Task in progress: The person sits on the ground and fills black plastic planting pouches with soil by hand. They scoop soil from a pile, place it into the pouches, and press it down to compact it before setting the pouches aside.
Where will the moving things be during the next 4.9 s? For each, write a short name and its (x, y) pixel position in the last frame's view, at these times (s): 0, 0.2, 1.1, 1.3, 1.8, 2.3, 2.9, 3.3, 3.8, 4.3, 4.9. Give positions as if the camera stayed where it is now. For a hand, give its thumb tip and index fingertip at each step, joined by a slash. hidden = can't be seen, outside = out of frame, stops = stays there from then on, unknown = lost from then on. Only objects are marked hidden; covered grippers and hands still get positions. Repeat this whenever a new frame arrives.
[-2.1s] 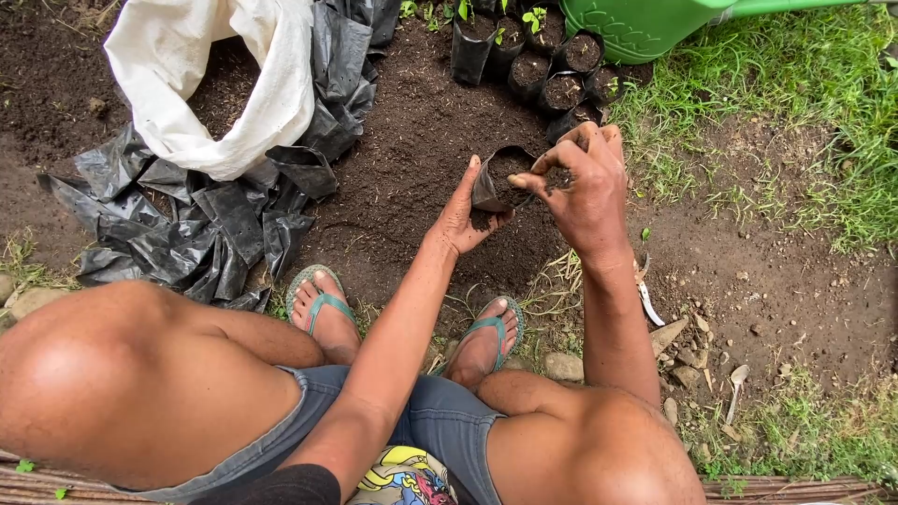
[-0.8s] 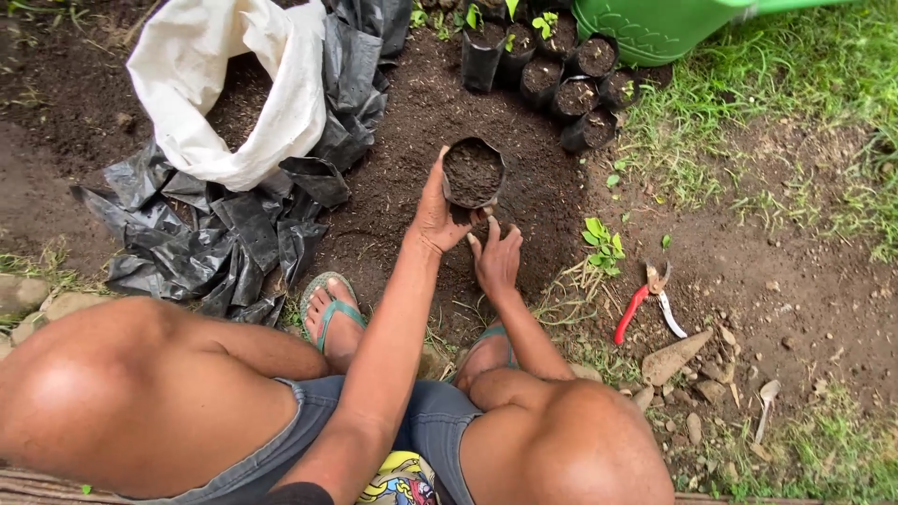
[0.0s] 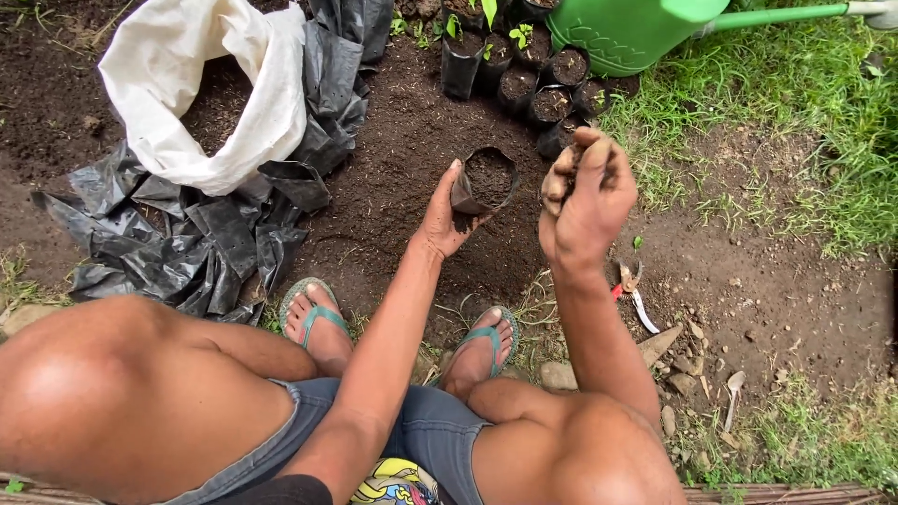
black plastic planting pouch: (485, 181) (494, 188) (494, 187) (496, 187) (494, 186) (492, 187) (491, 186) (495, 187) (479, 177) (463, 164) (477, 166)
left hand: (461, 152)/(467, 155) (471, 160)/(491, 171) (468, 166)/(497, 169) (469, 165)/(496, 172) (470, 163)/(500, 163) (467, 157)/(499, 168) (463, 167)/(494, 176) (469, 165)/(495, 175) (452, 154)/(488, 172) (438, 153)/(485, 166) (452, 152)/(492, 168)
right hand: (604, 145)/(584, 132) (663, 116)/(592, 137) (613, 134)/(569, 115) (593, 114)/(601, 76) (551, 145)/(626, 80) (523, 173)/(495, 168) (484, 229)/(486, 191) (485, 220)/(488, 174) (600, 203)/(632, 162) (572, 266)/(572, 264) (606, 236)/(612, 239)

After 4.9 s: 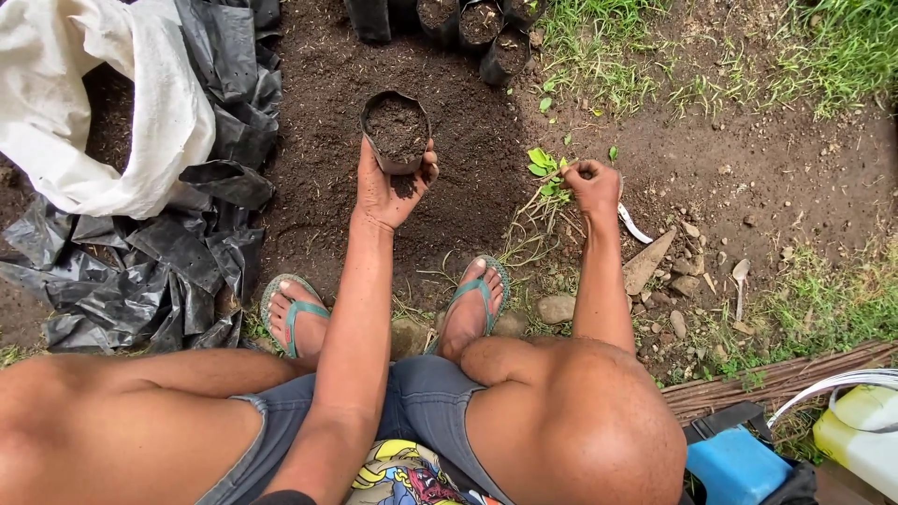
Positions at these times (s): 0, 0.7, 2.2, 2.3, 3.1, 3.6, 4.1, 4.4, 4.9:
black plastic planting pouch: (396, 133) (420, 146) (409, 150) (410, 150) (416, 147) (377, 135) (376, 136) (386, 141) (397, 131)
short woody stem cutting: (568, 168) (483, 118) (406, 139) (410, 139) (424, 137) (380, 125) (377, 128) (391, 133) (400, 121)
left hand: (363, 125)/(414, 131) (379, 125)/(421, 122) (374, 128)/(420, 145) (373, 127)/(421, 146) (378, 139)/(414, 129) (334, 124)/(385, 128) (331, 130)/(374, 124) (341, 125)/(380, 122) (354, 129)/(396, 115)
right hand: (563, 169)/(570, 171) (483, 117)/(493, 96) (411, 143)/(412, 135) (414, 141)/(414, 133) (403, 133)/(417, 93) (440, 184)/(449, 167) (390, 205)/(399, 176) (434, 173)/(430, 179) (483, 2)/(446, 26)

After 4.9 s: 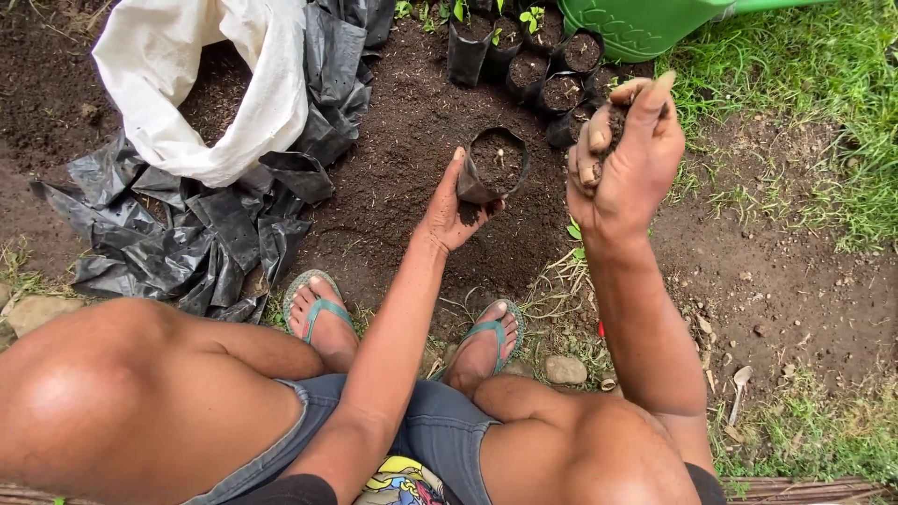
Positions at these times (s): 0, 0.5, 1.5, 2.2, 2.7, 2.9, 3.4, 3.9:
short woody stem cutting: (500, 157) (515, 162) (520, 157) (523, 159) (510, 156) hidden hidden hidden
left hand: (462, 154)/(493, 150) (476, 160)/(500, 153) (477, 162)/(499, 160) (479, 162)/(500, 162) (468, 155)/(494, 148) stops
right hand: (668, 94)/(620, 102) (619, 73)/(611, 52) (594, 70)/(603, 21) (590, 70)/(548, 109) (540, 105)/(535, 83) (535, 110)/(530, 109) (527, 104)/(513, 94) (522, 117)/(518, 94)

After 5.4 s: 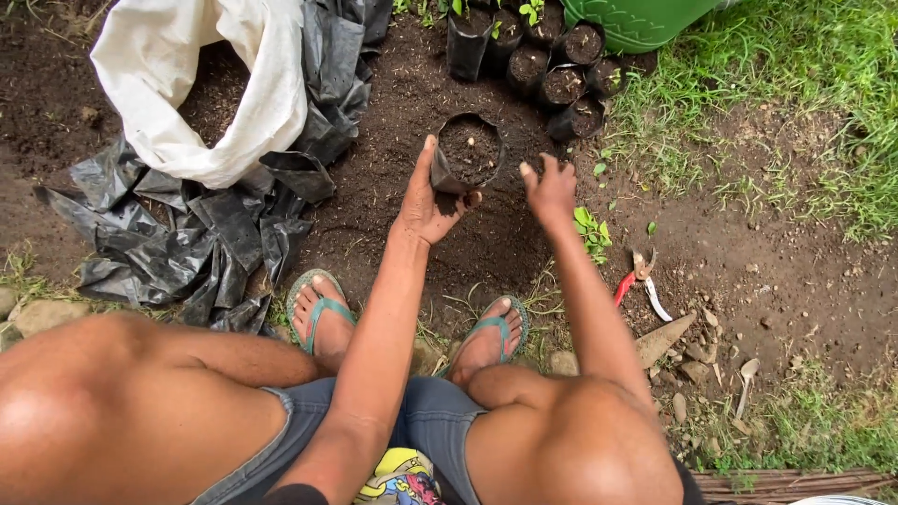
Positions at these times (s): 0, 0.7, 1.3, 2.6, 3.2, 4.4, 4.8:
black plastic planting pouch: (467, 154) (480, 157) (487, 155) (490, 161) (490, 165) (478, 157) (481, 155)
short woody stem cutting: (470, 143) (488, 145) (497, 142) (498, 149) (499, 153) (490, 144) (491, 141)
left hand: (430, 129)/(461, 139) (443, 135)/(468, 152) (452, 148)/(474, 143) (453, 152)/(479, 149) (458, 151)/(490, 152) (442, 145)/(474, 142) (445, 146)/(478, 148)
right hand: (526, 166)/(544, 157) (526, 175)/(517, 160) (552, 118)/(538, 91) (499, 111)/(509, 98) (507, 131)/(514, 130) (486, 231)/(506, 148) (481, 217)/(482, 159)

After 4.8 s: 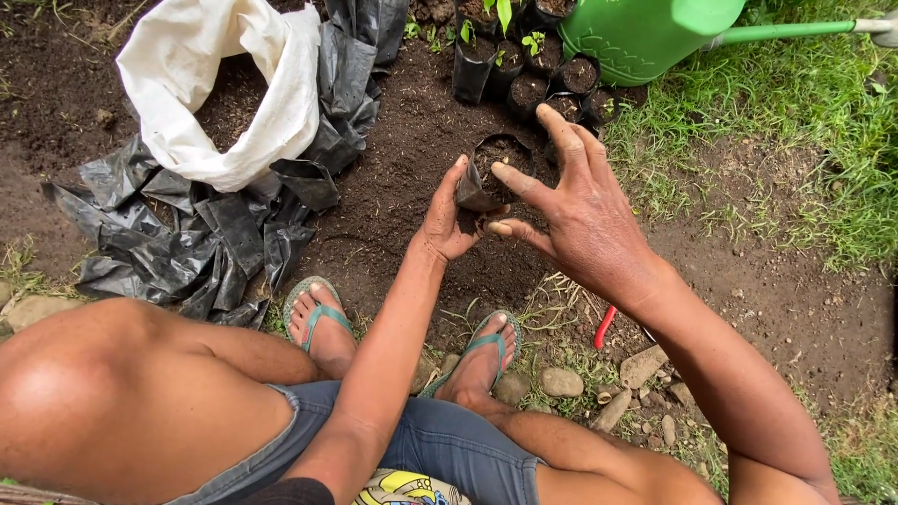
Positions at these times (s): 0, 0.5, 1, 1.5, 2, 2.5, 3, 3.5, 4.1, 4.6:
black plastic planting pouch: (495, 173) (493, 177) (498, 183) (500, 183) (498, 175) (494, 176) (494, 182) (502, 193) (507, 182) (496, 192)
short woody stem cutting: (505, 160) (503, 164) (506, 163) (509, 162) (511, 161) (503, 159) (503, 170) (514, 181) (519, 167) (509, 184)
left hand: (462, 161)/(491, 166) (463, 163)/(485, 165) (469, 166)/(493, 170) (473, 164)/(504, 172) (466, 162)/(500, 175) (461, 162)/(496, 177) (466, 167)/(501, 175) (469, 150)/(494, 212) (462, 164)/(488, 182) (463, 172)/(499, 173)
right hand: (498, 227)/(502, 173) (505, 229)/(517, 159) (506, 223)/(502, 163) (509, 246)/(494, 166) (501, 244)/(490, 162) (523, 237)/(500, 183) (539, 218)/(532, 189) (520, 158)/(522, 164) (554, 152)/(554, 169) (528, 170)/(502, 169)

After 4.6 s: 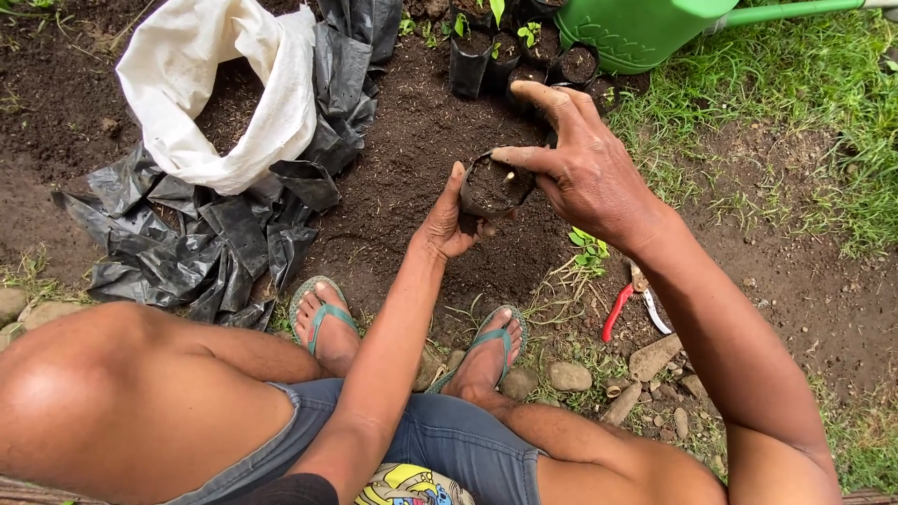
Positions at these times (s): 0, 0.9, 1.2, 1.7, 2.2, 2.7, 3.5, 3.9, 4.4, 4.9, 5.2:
black plastic planting pouch: (497, 185) (474, 177) (478, 180) (498, 183) (503, 179) stops
short woody stem cutting: (509, 177) (483, 173) (489, 174) (512, 178) (520, 174) stops
left hand: (462, 166)/(500, 166) (432, 146)/(480, 165) (440, 153)/(480, 167) (465, 164)/(496, 157) (467, 158)/(502, 155) (470, 162)/(500, 162) (470, 151)/(496, 151) (467, 158)/(499, 174) (467, 159)/(495, 174) (468, 164)/(496, 158) (470, 162)/(500, 159)
right hand: (524, 161)/(498, 162) (461, 242)/(477, 225) (483, 223)/(482, 215) (629, 92)/(603, 119) (585, 93)/(582, 75) (589, 88)/(583, 52) (561, 161)/(517, 138) (503, 210)/(487, 179) (498, 236)/(487, 184) (525, 227)/(527, 178) (501, 238)/(517, 185)

